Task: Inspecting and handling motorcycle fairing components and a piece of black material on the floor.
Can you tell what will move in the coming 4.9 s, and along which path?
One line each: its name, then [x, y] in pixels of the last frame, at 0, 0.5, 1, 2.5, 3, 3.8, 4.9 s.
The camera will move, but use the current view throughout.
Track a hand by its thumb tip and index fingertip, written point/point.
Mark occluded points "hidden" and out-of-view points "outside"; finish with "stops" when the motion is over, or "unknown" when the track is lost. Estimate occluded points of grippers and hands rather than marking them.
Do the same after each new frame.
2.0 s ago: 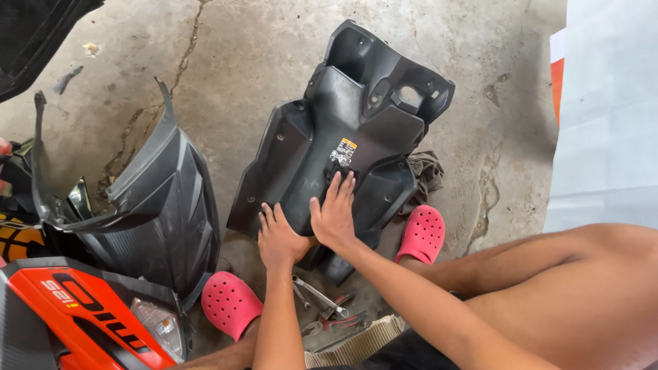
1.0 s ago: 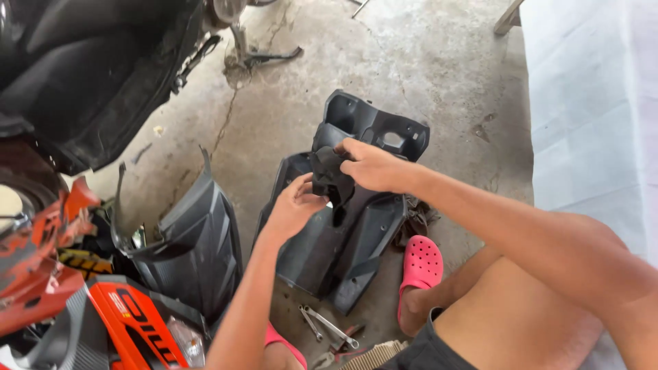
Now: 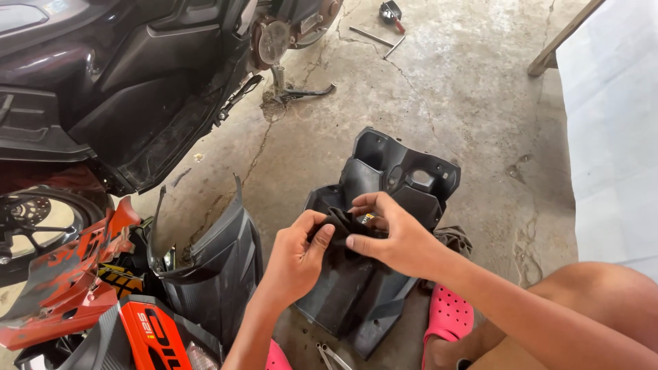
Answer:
black cloth: [342, 227] [351, 229] [332, 262] [320, 257] [276, 263] [282, 249] [278, 247]
left hand: [329, 230]/[331, 233] [334, 240]/[326, 219] [330, 232]/[327, 222] [295, 281]/[290, 275] [242, 298]/[241, 291] [228, 272]/[219, 270] [217, 262]/[203, 285]
right hand: [354, 243]/[355, 206] [370, 208]/[359, 209] [339, 274]/[344, 240] [339, 236]/[329, 230] [314, 232]/[305, 228] [323, 224]/[327, 225] [331, 204]/[335, 201]

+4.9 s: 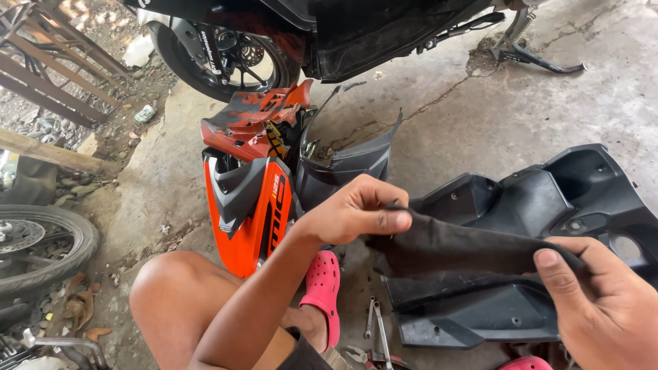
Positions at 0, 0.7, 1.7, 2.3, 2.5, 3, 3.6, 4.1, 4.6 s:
black cloth: [458, 250] [453, 255] [523, 261] [544, 260] [532, 256] [461, 282] [432, 258] [453, 255] [391, 270]
left hand: [406, 222]/[380, 229] [393, 241]/[382, 244] [489, 229]/[489, 237] [540, 256]/[528, 249] [519, 227]/[506, 223] [488, 256]/[472, 262] [392, 290]/[389, 263] [396, 292]/[393, 255] [405, 288]/[368, 257]
right hand: [544, 255]/[548, 253] [529, 276]/[524, 267] [581, 284]/[571, 277] [568, 272]/[499, 256] [601, 251]/[555, 235] [466, 277]/[466, 274] [425, 273]/[421, 256] [436, 260]/[448, 241] [383, 253]/[388, 256]

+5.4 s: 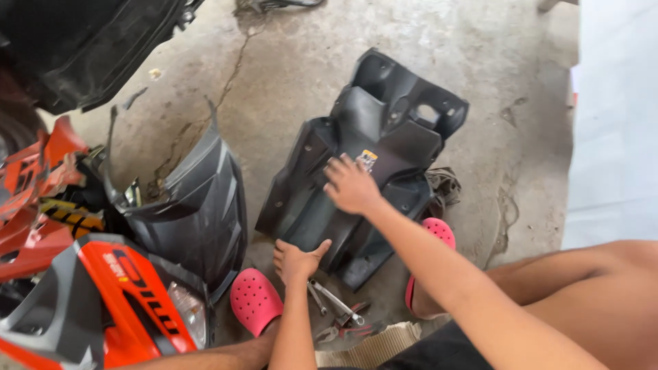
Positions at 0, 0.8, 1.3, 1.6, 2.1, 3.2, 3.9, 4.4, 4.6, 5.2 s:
black cloth: [338, 169] [336, 179] [333, 175] [335, 173] [347, 170] [430, 152] [431, 131] [427, 124] [372, 137] [333, 117]
left hand: [328, 242]/[279, 243] [475, 266]/[475, 266] [397, 361]/[400, 310] [327, 228]/[315, 202] [329, 246]/[303, 212] [331, 245]/[306, 209] [330, 251]/[305, 212] stops
right hand: [327, 187]/[327, 170] [329, 199]/[324, 179] [331, 188]/[326, 172] [329, 183]/[322, 166] [342, 185]/[337, 166] [423, 129]/[426, 154] [430, 126]/[441, 127] [413, 137]/[420, 126] [358, 158]/[360, 146] [329, 136]/[324, 127]

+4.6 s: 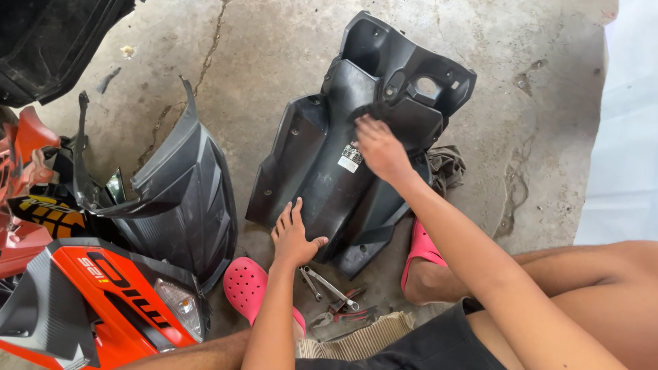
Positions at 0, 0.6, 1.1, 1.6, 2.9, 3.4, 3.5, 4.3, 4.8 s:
black cloth: [367, 117] [326, 94] [314, 101] [302, 128] [311, 137] [333, 164] [318, 196] [341, 180] [339, 190]
left hand: [326, 238]/[299, 199] [329, 239]/[300, 200] [329, 237]/[301, 199] [331, 235]/[302, 197] [328, 238]/[293, 201] [332, 236]/[289, 199] [331, 236]/[290, 199] [333, 236]/[310, 185] [336, 233]/[324, 187]
right hand: [352, 142]/[354, 128] [322, 115]/[316, 105] [304, 105]/[308, 92] [299, 157]/[289, 131] [328, 165]/[308, 154] [339, 184]/[322, 170] [347, 214]/[316, 205] [346, 202]/[331, 192] [359, 163]/[364, 158]

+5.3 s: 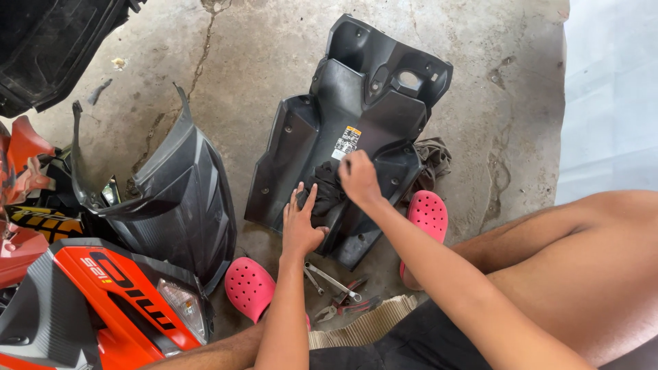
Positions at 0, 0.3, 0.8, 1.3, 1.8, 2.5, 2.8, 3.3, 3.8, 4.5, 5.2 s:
black cloth: [327, 186] [324, 188] [347, 153] [336, 154] [345, 156] [356, 148] [352, 155] [340, 185] [356, 188] [340, 230] [330, 241]
left hand: [328, 229]/[315, 185] [328, 230]/[295, 183] [330, 230]/[297, 185] [329, 229]/[305, 187] [329, 228]/[306, 188] [330, 227]/[305, 187] [330, 228]/[305, 187] [328, 228]/[303, 187] [327, 210]/[304, 187] [324, 206]/[304, 186] [322, 203]/[303, 183]
right hand: [343, 163]/[343, 162] [324, 190]/[324, 184] [345, 163]/[352, 155] [340, 161]/[345, 162] [344, 158]/[346, 151] [353, 154]/[361, 152] [350, 159]/[358, 157] [337, 188]/[336, 176] [353, 184]/[355, 176] [335, 211]/[336, 225] [324, 219]/[330, 226]

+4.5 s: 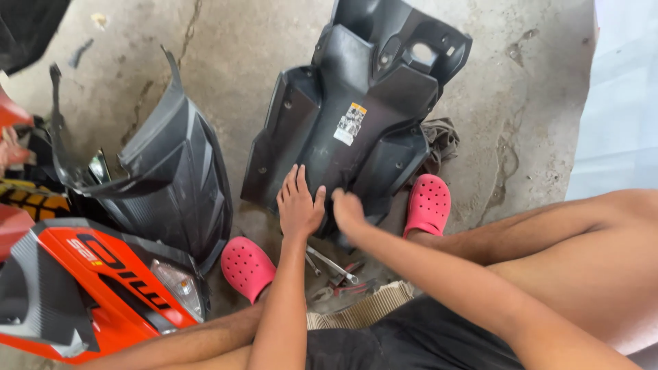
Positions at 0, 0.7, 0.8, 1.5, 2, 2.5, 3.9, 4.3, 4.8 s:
black cloth: [338, 213] [327, 223] [333, 221] [343, 228] [339, 242] [353, 187] [400, 133] [394, 132] [401, 130]
right hand: [334, 194]/[334, 207] [322, 201]/[328, 208] [334, 197]/[340, 202] [349, 239]/[341, 231] [349, 246]/[343, 244] [353, 214]/[360, 183] [380, 127]/[399, 131] [361, 154]/[386, 136] [383, 158]/[404, 135]

